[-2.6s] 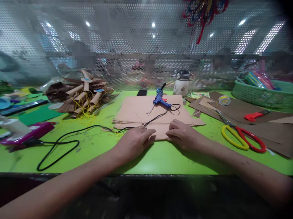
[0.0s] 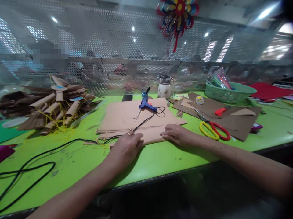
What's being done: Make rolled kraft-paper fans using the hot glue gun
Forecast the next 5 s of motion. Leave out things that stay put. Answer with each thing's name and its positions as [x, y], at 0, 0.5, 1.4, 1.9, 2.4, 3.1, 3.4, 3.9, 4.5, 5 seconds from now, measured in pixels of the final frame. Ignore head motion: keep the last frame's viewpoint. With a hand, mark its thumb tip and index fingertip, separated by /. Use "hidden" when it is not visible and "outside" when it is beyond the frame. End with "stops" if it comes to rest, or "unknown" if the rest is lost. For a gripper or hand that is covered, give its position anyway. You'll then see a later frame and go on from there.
left hand: [142, 141]/[142, 140] [141, 140]/[143, 138] [140, 141]/[143, 127] [139, 138]/[141, 141] [139, 138]/[140, 142] [142, 141]/[140, 139] [141, 137]/[140, 138] [141, 141]/[139, 145] [141, 139]/[141, 142] [139, 143]/[139, 142]
right hand: [165, 136]/[164, 139] [163, 139]/[164, 140] [164, 136]/[163, 139] [164, 135]/[165, 138] [165, 140]/[163, 137] [164, 132]/[162, 132] [165, 133]/[165, 136] [167, 140]/[166, 142] stops

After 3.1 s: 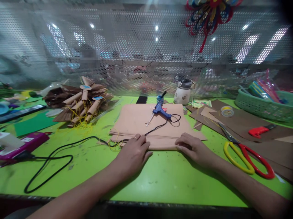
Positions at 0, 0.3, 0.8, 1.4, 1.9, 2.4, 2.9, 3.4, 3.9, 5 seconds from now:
pleated kraft-paper fan: [158, 145] [159, 146] [159, 152] [157, 151] [157, 151] [157, 151] [157, 149] [156, 149] [156, 151] [154, 150]
left hand: [151, 152]/[149, 148] [150, 148]/[149, 148] [150, 153]/[147, 156] [150, 151]/[150, 153] [147, 153]/[148, 152] [149, 150]/[149, 154] [149, 151]/[151, 155] [148, 150]/[150, 154] [148, 150]/[150, 149] [148, 149]/[147, 151]
right hand: [177, 147]/[175, 145] [177, 149]/[177, 152] [179, 158]/[178, 159] [180, 155]/[177, 157] [181, 155]/[179, 158] [180, 154]/[182, 155] [190, 145]/[187, 142] [182, 153]/[179, 155] [182, 155]/[179, 157] [177, 153]/[176, 152]

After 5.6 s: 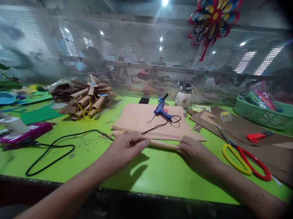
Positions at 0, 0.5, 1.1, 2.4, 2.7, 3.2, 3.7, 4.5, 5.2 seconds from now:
pleated kraft-paper fan: [154, 144] [164, 127] [166, 127] [164, 129] [163, 127] [163, 129] [164, 130] [164, 132] [162, 129]
left hand: [150, 144]/[151, 146] [171, 136]/[173, 140] [174, 128]/[171, 127] [162, 130]/[167, 139] [164, 132]/[161, 141] [166, 135]/[165, 141] [166, 138]/[166, 145] [169, 142]/[167, 145] [165, 136]/[161, 141]
right hand: [179, 150]/[180, 154] [187, 143]/[184, 146] [182, 149]/[178, 145] [168, 121]/[166, 124] [166, 121]/[167, 125] [167, 122]/[167, 126] [165, 123]/[162, 126] [164, 123]/[167, 127] [163, 125]/[163, 128]

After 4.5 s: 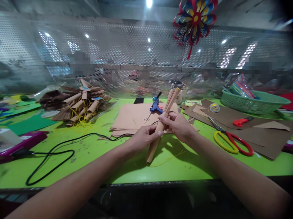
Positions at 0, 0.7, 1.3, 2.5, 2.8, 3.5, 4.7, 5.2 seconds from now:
pleated kraft-paper fan: [161, 125] [158, 123] [158, 124] [155, 120] [156, 122] [159, 119] [157, 122] [162, 119]
left hand: [166, 133]/[164, 137] [162, 129]/[159, 134] [162, 129]/[158, 134] [157, 126]/[156, 129] [159, 126]/[157, 130] [156, 127]/[157, 125] [160, 125]/[159, 127] [162, 126]/[162, 132]
right hand: [159, 118]/[162, 121] [159, 119]/[160, 123] [160, 118]/[160, 123] [159, 122]/[158, 125] [162, 125]/[164, 127] [160, 119]/[160, 123] [159, 119]/[161, 125] [160, 117]/[161, 123]

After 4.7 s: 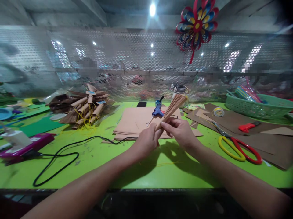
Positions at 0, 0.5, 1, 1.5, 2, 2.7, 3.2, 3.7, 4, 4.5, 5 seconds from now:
left hand: [163, 129]/[162, 131] [165, 130]/[165, 136] [167, 127]/[166, 135] [165, 129]/[165, 136] [170, 134]/[166, 135] [167, 133]/[164, 137] [155, 132]/[156, 133] [163, 129]/[163, 138] [160, 132]/[159, 134] [162, 128]/[163, 140] [165, 131]/[163, 141]
right hand: [162, 124]/[163, 129] [163, 121]/[164, 127] [162, 120]/[165, 128] [162, 117]/[166, 126] [161, 119]/[167, 127] [163, 118]/[168, 127] [162, 119]/[166, 129] [162, 120]/[168, 128] [160, 121]/[164, 128] [163, 119]/[168, 126] [167, 116]/[172, 123]

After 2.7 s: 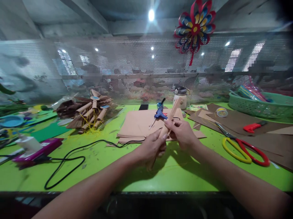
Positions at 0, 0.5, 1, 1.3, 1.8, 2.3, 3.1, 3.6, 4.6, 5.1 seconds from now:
left hand: [169, 136]/[166, 140] [157, 134]/[158, 136] [165, 132]/[165, 141] [163, 135]/[161, 137] [164, 131]/[165, 143] [167, 134]/[165, 144] [168, 131]/[171, 138] unknown

